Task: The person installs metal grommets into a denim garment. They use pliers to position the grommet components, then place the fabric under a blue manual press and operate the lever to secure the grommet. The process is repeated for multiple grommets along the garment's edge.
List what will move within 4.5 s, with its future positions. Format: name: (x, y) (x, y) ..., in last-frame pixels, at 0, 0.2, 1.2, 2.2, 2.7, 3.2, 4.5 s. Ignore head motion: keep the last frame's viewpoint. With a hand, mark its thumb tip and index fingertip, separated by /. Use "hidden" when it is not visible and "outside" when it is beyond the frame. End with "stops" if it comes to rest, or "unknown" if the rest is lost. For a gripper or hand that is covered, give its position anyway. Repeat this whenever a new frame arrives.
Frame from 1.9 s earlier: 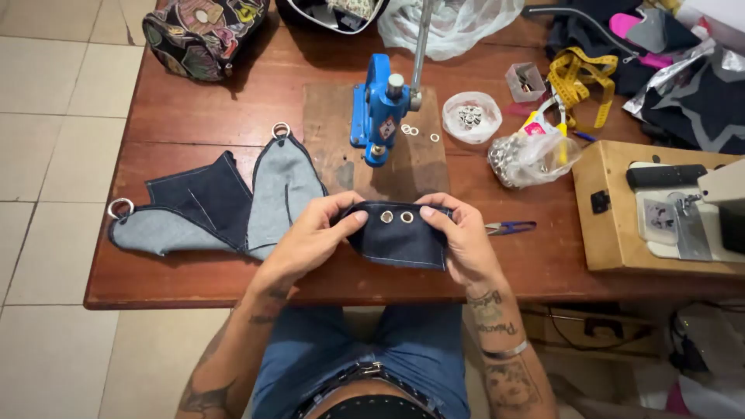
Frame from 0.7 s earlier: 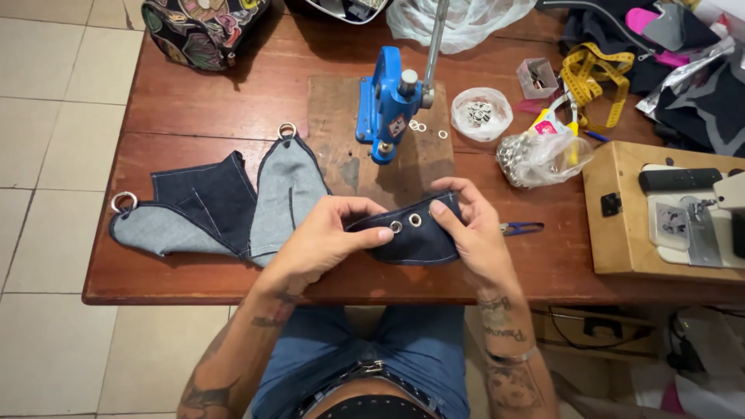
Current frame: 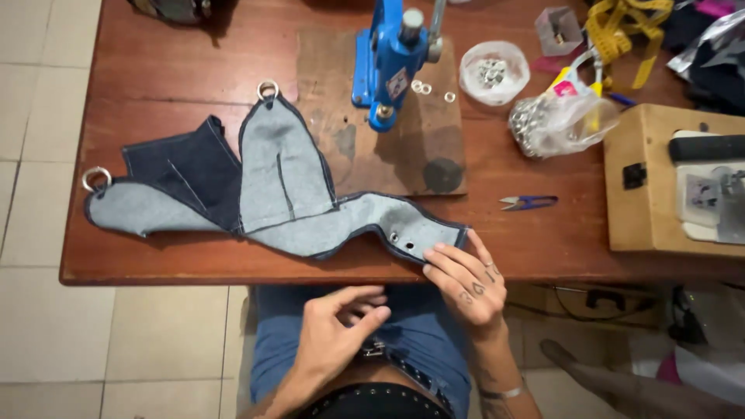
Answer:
blue thread snips: (530, 203) (530, 203) (503, 251) (438, 259) (444, 257) (434, 264) (441, 262)
left hand: (388, 310)/(384, 289) (391, 271)/(390, 264) (402, 256)/(413, 262) (410, 263)/(418, 267) (403, 256)/(406, 273) (402, 257)/(374, 292) (412, 257)/(373, 292)
right hand: (439, 275)/(423, 268) (437, 296)/(426, 295) (504, 259)/(486, 232) (432, 267)/(444, 254) (436, 271)/(447, 250) (430, 276)/(442, 254) (435, 278)/(457, 268)

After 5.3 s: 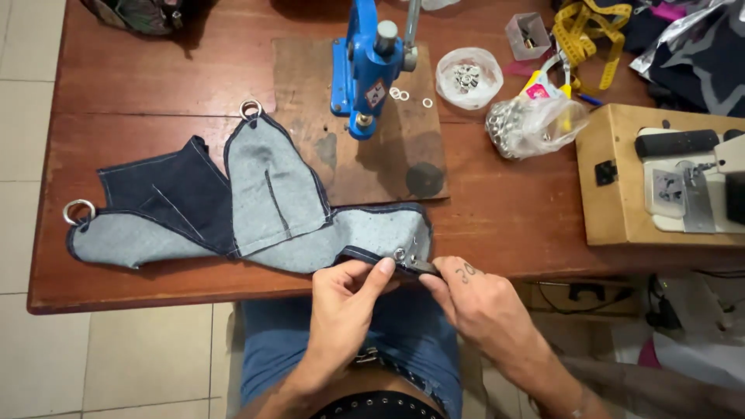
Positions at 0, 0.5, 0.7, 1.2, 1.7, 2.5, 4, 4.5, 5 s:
denim garment with metal rings: (264, 222) (266, 223) (262, 226) (264, 223) (264, 227) (268, 225) (292, 225) stops
blue thread snips: (428, 269) (422, 270) (437, 258) (419, 300) (460, 257) (454, 246) (447, 276) (464, 274) (451, 275)
left hand: (393, 260)/(403, 273) (399, 269)/(397, 297) (392, 268)/(400, 274) (398, 270)/(371, 299) (390, 269)/(395, 278) (378, 282)/(391, 290) (420, 262)/(416, 256) (419, 254)/(412, 283) (424, 262)/(424, 258)
right hand: (422, 282)/(436, 270) (415, 283)/(439, 286) (434, 268)/(437, 265) (426, 276)/(410, 259) (433, 252)/(432, 246) (418, 254)/(425, 250) (435, 283)/(440, 280) (452, 280)/(464, 267) (439, 276)/(443, 269)

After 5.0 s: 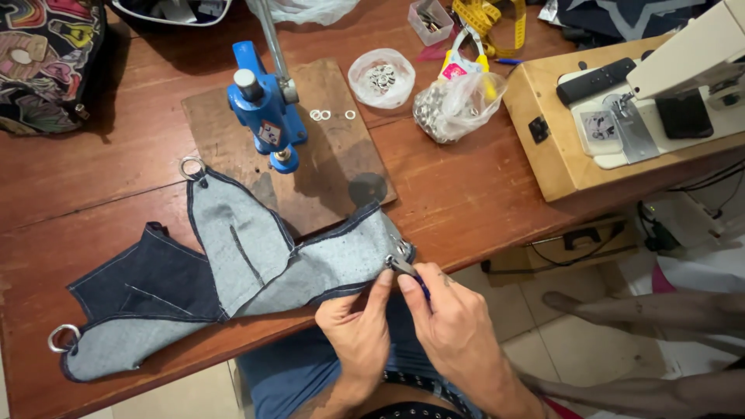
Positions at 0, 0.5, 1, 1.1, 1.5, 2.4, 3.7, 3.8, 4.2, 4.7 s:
blue thread snips: (416, 277) (399, 276) (418, 261) (407, 263) (407, 263) (400, 267) (426, 257) (419, 261) (412, 263) (410, 268)
left hand: (389, 272)/(388, 267) (379, 269)/(385, 282) (366, 274)/(362, 306) (367, 275)/(365, 302) (368, 277)/(368, 297) (368, 269)/(366, 304) (367, 270)/(367, 302) (366, 272)/(363, 306) (367, 275)/(372, 295) (371, 276)/(371, 298)
right hand: (403, 283)/(408, 273) (394, 285)/(406, 262) (420, 275)/(424, 254) (413, 277)/(424, 254) (409, 272)/(429, 255) (406, 273)/(416, 286) (423, 273)/(426, 258) (420, 279)/(428, 263) (415, 277)/(430, 257) (413, 278)/(432, 259)

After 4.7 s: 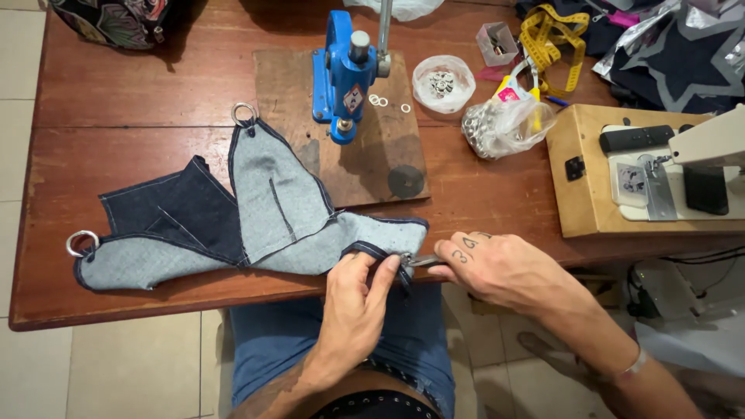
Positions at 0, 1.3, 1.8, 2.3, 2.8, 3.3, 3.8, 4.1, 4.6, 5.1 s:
left hand: (394, 259)/(388, 280) (399, 261)/(387, 288) (402, 265)/(383, 294) (402, 262)/(384, 291) (404, 264)/(385, 292) (402, 263)/(388, 290) (403, 264)/(397, 281) (402, 264)/(396, 284) (402, 264)/(393, 285) (402, 262)/(384, 294)
right hand: (430, 272)/(452, 258) (434, 274)/(454, 261) (434, 283)/(462, 270) (444, 267)/(448, 269) (434, 286)/(449, 280) (431, 282)/(443, 278) (431, 285)/(449, 280) (432, 283)/(441, 272) (429, 283)/(446, 278) (427, 283)/(445, 281)

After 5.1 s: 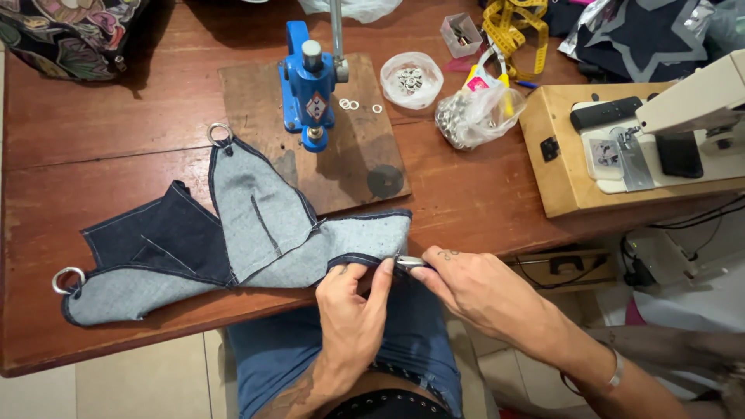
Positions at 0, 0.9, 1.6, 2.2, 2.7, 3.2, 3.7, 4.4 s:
blue thread snips: (417, 263) (454, 234) (431, 251) (438, 240) (426, 260) (443, 227) (402, 200) (413, 233)
left hand: (387, 261)/(374, 295) (382, 254)/(394, 244) (360, 245)/(356, 289) (390, 265)/(386, 236) (382, 245)/(385, 248) (387, 310)/(397, 313) (372, 232)/(372, 211) (382, 245)/(382, 216)
right hand: (416, 279)/(433, 275) (416, 254)/(423, 231) (391, 254)/(402, 250) (398, 244)/(406, 239) (422, 273)/(422, 257) (413, 232)/(424, 244) (381, 209)/(389, 220) (389, 237)/(386, 241)

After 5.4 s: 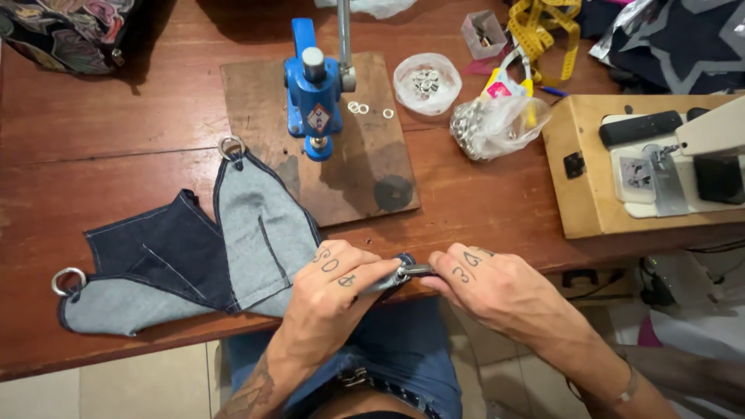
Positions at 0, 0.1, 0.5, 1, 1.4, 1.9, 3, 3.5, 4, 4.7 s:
denim garment with metal rings: (258, 275) (261, 276) (265, 282) (262, 285) (260, 285) (258, 288) (259, 290) (257, 289) (264, 279) (221, 256)
blue thread snips: (424, 270) (422, 270) (428, 274) (443, 273) (432, 276) (444, 279) (435, 280) (474, 240) (473, 224) (412, 260)
left hand: (394, 275)/(399, 262) (393, 275)/(399, 261) (397, 289)/(406, 267) (401, 288)/(410, 268) (404, 290)/(414, 275) (406, 294)/(414, 280) (409, 295)/(416, 283) (406, 298)/(413, 283) (372, 269)/(371, 206) (266, 245)/(259, 195)
right hand: (422, 284)/(436, 266) (422, 283)/(437, 268) (431, 286)/(434, 269) (441, 290)/(440, 275) (434, 293)/(438, 278) (441, 297)/(444, 282) (435, 297)/(443, 285) (468, 245)/(463, 260) (436, 224)/(457, 219) (405, 263)/(410, 248)

